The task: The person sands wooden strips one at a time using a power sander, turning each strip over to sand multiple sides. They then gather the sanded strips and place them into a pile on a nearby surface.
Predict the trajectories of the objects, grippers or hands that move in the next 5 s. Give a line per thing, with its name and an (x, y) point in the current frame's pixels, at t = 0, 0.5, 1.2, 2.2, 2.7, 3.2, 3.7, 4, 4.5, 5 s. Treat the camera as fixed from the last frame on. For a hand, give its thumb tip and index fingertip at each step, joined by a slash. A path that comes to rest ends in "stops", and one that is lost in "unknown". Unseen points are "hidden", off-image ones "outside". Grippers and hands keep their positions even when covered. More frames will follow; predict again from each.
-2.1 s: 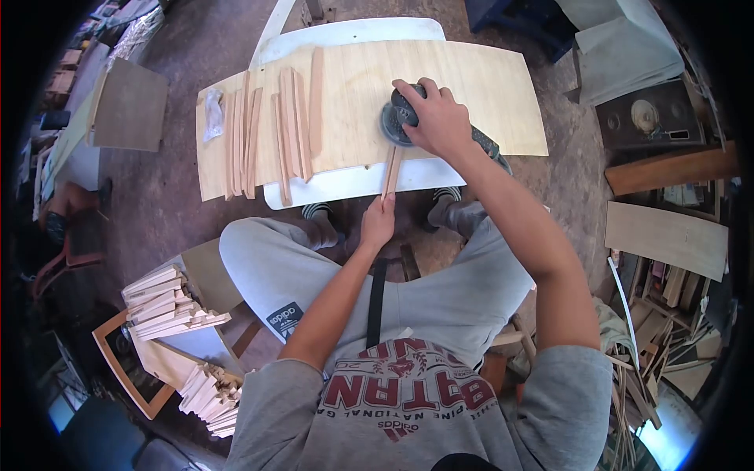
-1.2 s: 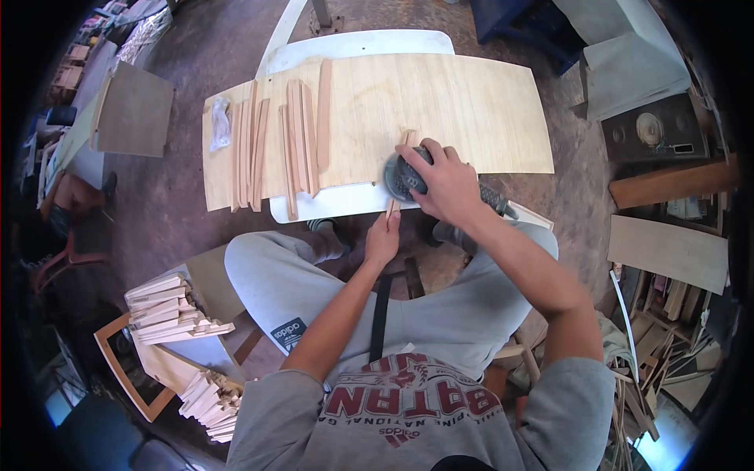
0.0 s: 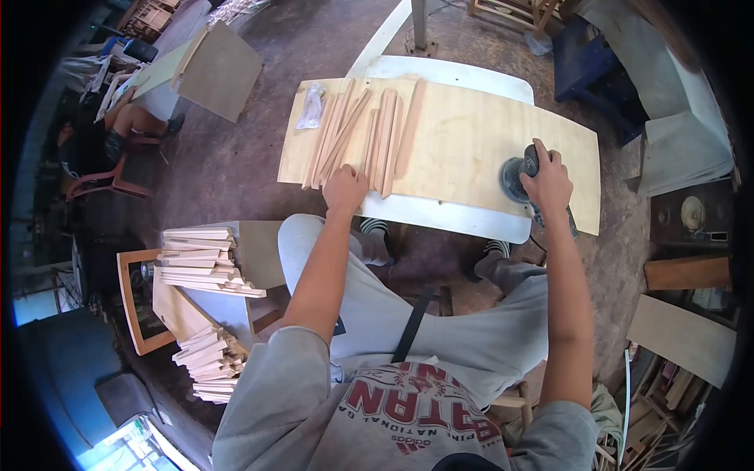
dark green orbital sander: (524, 177) (525, 181) (482, 194) (483, 184) (499, 163) (498, 145) (500, 148) (503, 146) (501, 168) (512, 184)
pair of light wooden strips: (370, 147) (355, 145) (464, 213) (464, 209) (474, 199) stops
left hand: (362, 177)/(352, 172) (366, 193)/(358, 186) (449, 236)/(443, 248) (452, 234)/(446, 240) (449, 233)/(442, 241) (448, 237)/(442, 249) stops
right hand: (529, 176)/(537, 139) (531, 179)/(538, 145) (489, 207)/(482, 164) (490, 191)/(483, 151) (502, 165)/(494, 127) (502, 146)/(492, 110) (505, 151)/(500, 115) (508, 149)/(504, 112) (507, 173)/(505, 133) (520, 191)/(522, 152)

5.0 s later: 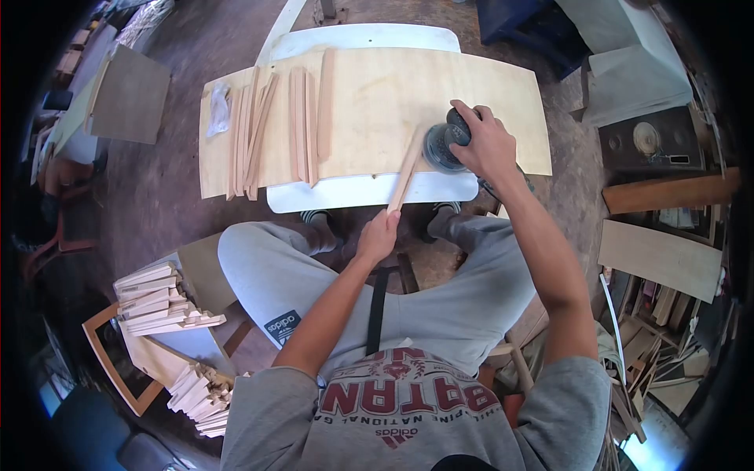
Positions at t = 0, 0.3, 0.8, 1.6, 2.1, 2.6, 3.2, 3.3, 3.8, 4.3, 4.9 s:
dark green orbital sander: (449, 142) (454, 146) (439, 126) (449, 110) (479, 135) (475, 142) (402, 141) (403, 131) (399, 131) (398, 134) (410, 113)
pair of light wooden strips: (408, 170) (409, 167) (408, 169) (397, 164) (380, 179) (392, 174) (392, 177) (391, 175) (389, 178) (386, 178) (385, 172)
left hand: (395, 210)/(389, 222) (395, 209)/(389, 221) (396, 209)/(392, 218) (391, 207)/(386, 219) (368, 155)/(377, 149) (384, 201)/(387, 207) (389, 203)/(389, 221) stops
right hand: (460, 148)/(454, 106) (463, 152)/(463, 109) (450, 130)/(445, 89) (454, 105)/(455, 67) (485, 134)/(488, 96) (482, 142)/(483, 103) (412, 148)/(401, 104) (412, 134)/(402, 91) (408, 136)/(398, 93) (408, 143)/(398, 99) (417, 115)/(410, 73)

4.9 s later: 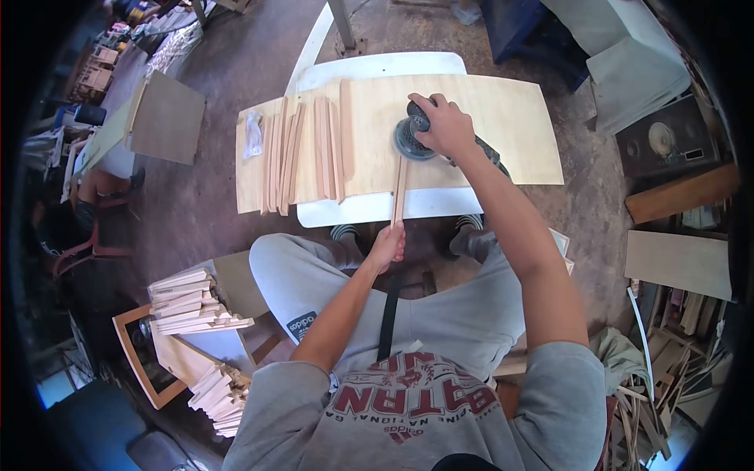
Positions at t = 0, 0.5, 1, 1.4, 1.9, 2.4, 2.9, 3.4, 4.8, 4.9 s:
dark green orbital sander: (416, 133) (426, 141) (430, 159) (405, 155) (401, 158) (408, 149) (410, 158) (455, 148) (458, 160) (442, 161)
pair of light wooden strips: (401, 188) (394, 192) (398, 193) (397, 193) (396, 198) (397, 196) (397, 197) (341, 153) (299, 158) (299, 158)
left hand: (401, 221)/(402, 237) (393, 222)/(394, 238) (394, 222)/(395, 239) (395, 221)/(395, 239) (396, 223)/(395, 240) (396, 222)/(395, 240) (397, 220)/(396, 239) (341, 194)/(341, 207) (395, 221)/(406, 226) (397, 223)/(405, 235)
right hand: (423, 135)/(413, 97) (431, 143)/(421, 107) (436, 167)/(425, 128) (413, 163)/(394, 129) (409, 167)/(390, 132) (415, 155)/(402, 119) (419, 166)/(403, 129) (460, 148)/(453, 112) (466, 161)/(461, 121) (451, 165)/(442, 123)

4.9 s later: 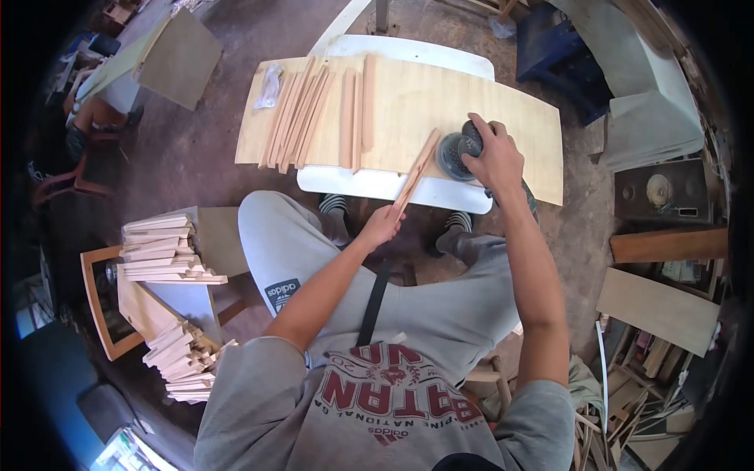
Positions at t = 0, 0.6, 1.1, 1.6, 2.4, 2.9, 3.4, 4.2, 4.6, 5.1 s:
dark green orbital sander: (462, 152) (437, 143) (428, 150) (414, 144) (443, 134) (439, 157) (446, 130) (444, 123) (438, 119) (434, 136)
right hand: (470, 158)/(472, 116) (446, 148)/(431, 110) (438, 153)/(417, 119) (418, 150)/(402, 111) (447, 136)/(437, 98) (444, 164)/(429, 124) (452, 132)/(447, 94) (452, 125)/(445, 88) (444, 127)/(435, 89) (442, 144)/(430, 106)

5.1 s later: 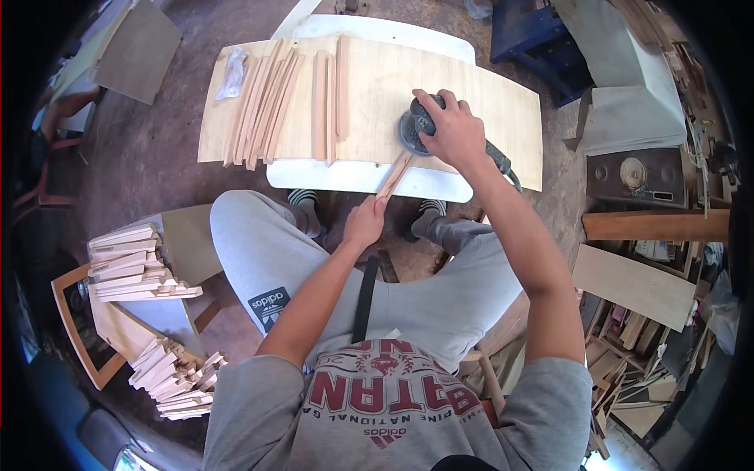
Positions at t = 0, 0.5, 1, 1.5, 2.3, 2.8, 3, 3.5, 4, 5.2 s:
dark green orbital sander: (421, 126) (404, 138) (426, 159) (432, 161) (429, 146) (411, 150) (449, 115) (488, 144) (497, 146) (408, 135)
pair of light wooden strips: (402, 165) (402, 162) (400, 166) (404, 164) (402, 168) (400, 171) (409, 165) (403, 160) (417, 149) (392, 168)
left hand: (382, 198)/(376, 210) (383, 197)/(376, 208) (385, 198)/(378, 207) (386, 198)/(379, 208) (387, 199)/(381, 209) (385, 201)/(379, 213) (386, 202)/(380, 214) (386, 172)/(388, 164) (387, 155)/(385, 143) (386, 194)/(383, 213)
right hand: (428, 135)/(417, 94) (415, 150)/(393, 111) (435, 166)/(422, 124) (438, 173)/(427, 131) (437, 154)/(427, 114) (417, 159)/(402, 119) (453, 111)/(449, 75) (493, 144)/(502, 110) (503, 147)/(513, 115) (417, 148)/(409, 105)

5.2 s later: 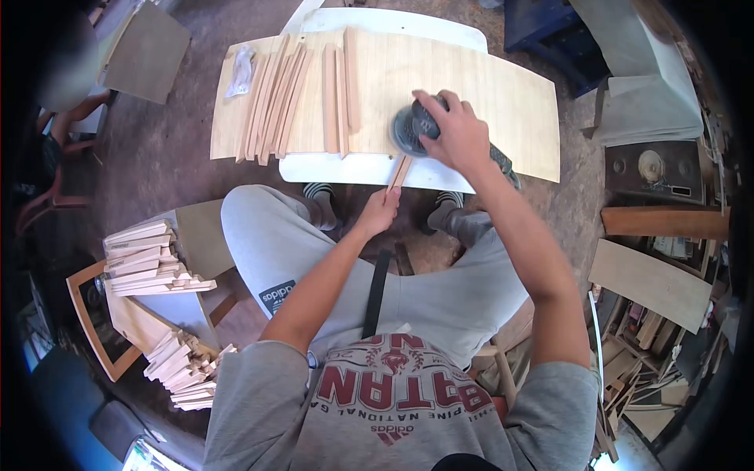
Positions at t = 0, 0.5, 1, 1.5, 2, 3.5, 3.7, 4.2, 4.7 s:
dark green orbital sander: (417, 126) (422, 121) (434, 147) (434, 151) (439, 152) (415, 127) (426, 101) (425, 91) (411, 146)
right hand: (428, 139)/(417, 95) (431, 130)/(426, 87) (442, 158)/(438, 113) (442, 164)/(436, 120) (446, 165)/(443, 121) (422, 139)/(415, 93) (434, 107)/(433, 64) (431, 94)/(430, 54) (419, 162)/(413, 115)

